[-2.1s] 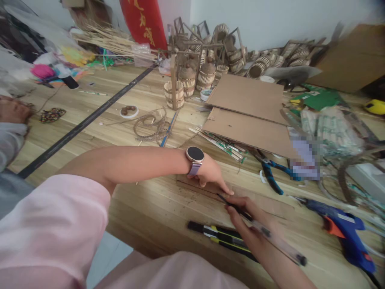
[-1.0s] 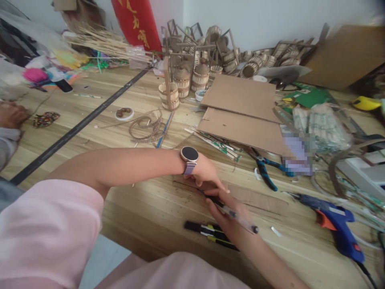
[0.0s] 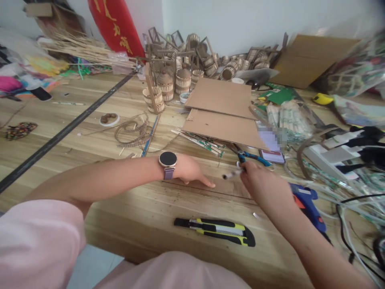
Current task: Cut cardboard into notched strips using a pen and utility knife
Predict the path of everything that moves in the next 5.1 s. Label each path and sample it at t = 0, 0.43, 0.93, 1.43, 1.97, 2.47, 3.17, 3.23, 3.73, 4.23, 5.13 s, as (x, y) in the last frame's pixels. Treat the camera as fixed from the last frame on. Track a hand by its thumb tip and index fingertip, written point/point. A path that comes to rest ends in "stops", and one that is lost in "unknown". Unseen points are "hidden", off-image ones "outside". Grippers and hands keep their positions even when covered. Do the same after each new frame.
black and clear pen: (236, 172) (212, 152) stops
black and yellow utility knife: (217, 230) (217, 230) (217, 230) (217, 230) (228, 217) (250, 212) (244, 209) (244, 209) (243, 208) (209, 188) (205, 188)
narrow cardboard strip: (219, 185) (217, 185) (219, 174) (215, 170) stops
wide cardboard piece with angled ends: (206, 194) (206, 194) (206, 194) (206, 194) (206, 194) (206, 186) (207, 183) (208, 184) (205, 182) (196, 180) (195, 180)
left hand: (185, 178)/(210, 188) (198, 187)/(207, 182) (197, 169)/(199, 169) (198, 195)/(198, 181) (191, 194)/(192, 179) (192, 193)/(197, 179) (189, 192)/(196, 181) (188, 192)/(195, 180) (186, 189)/(192, 178) (196, 168)/(196, 153) (197, 169)/(198, 154)

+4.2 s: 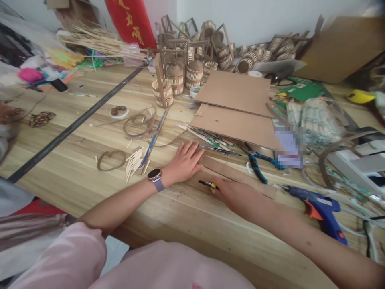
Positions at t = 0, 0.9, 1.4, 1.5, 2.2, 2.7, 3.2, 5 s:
black and yellow utility knife: (214, 187) (210, 187) (201, 184) (201, 185) (207, 188) (212, 191) (219, 193) (223, 193)
right hand: (214, 190)/(214, 191) (216, 189)/(213, 190) (218, 194)/(209, 193) (223, 195)/(210, 193) (235, 197)/(218, 194) (240, 198)/(222, 196) (248, 199)/(230, 199) (251, 200)/(234, 200)

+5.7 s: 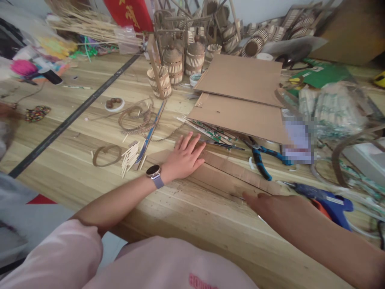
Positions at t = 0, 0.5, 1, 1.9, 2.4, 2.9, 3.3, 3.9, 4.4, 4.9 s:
black and yellow utility knife: hidden hidden (237, 189) (210, 185) (253, 202) (275, 210) (300, 227) (246, 210) (234, 202) (226, 196)
wide cardboard piece with angled ends: (204, 176) (204, 176) (205, 177) (203, 176) (204, 176) (211, 178) (211, 166) (224, 216) (216, 203) (209, 198)

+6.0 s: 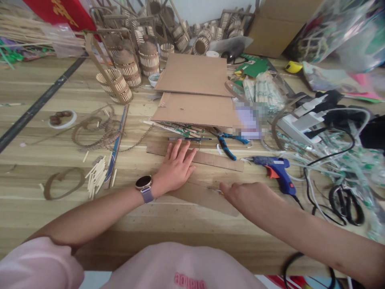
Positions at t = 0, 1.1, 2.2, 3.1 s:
black and yellow utility knife: (219, 191) (214, 185) hidden (218, 185)
left hand: (194, 167)/(195, 150) (197, 170)/(197, 153) (196, 170)/(198, 153) (186, 170)/(188, 155)
right hand: (241, 194)/(228, 192) (240, 185)/(228, 188) unknown

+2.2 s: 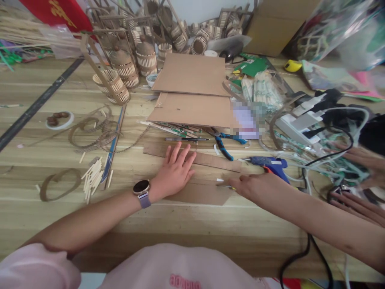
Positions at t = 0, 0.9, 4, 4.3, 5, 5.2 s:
black and yellow utility knife: hidden (215, 186) (241, 186) (249, 185) (196, 184) (196, 185)
left hand: (193, 170)/(194, 154) (183, 171)/(185, 155) unknown

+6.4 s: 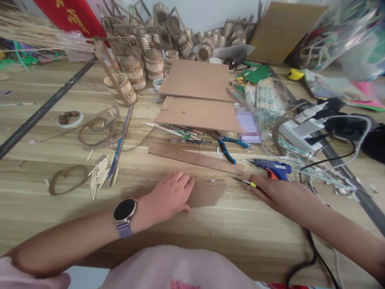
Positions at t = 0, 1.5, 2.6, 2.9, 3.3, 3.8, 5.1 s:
black and yellow utility knife: (253, 185) (193, 189) (233, 196) (268, 194) (232, 179) (242, 184) (242, 184)
wide cardboard piece with angled ends: (196, 194) (189, 183) (198, 186) (196, 186) (172, 168) (188, 167) (186, 192)
left hand: (185, 208)/(189, 184) (179, 191)/(185, 176) (193, 207)/(197, 179) (189, 197)/(195, 178) (168, 171)/(157, 176) (188, 176)/(187, 170) (175, 195)/(167, 200)
right hand: (250, 187)/(254, 188) (213, 191)/(204, 191) (254, 196)/(237, 194) (267, 192)/(265, 192) (228, 182)/(231, 177) (218, 179)/(213, 181) (203, 201)/(202, 205)

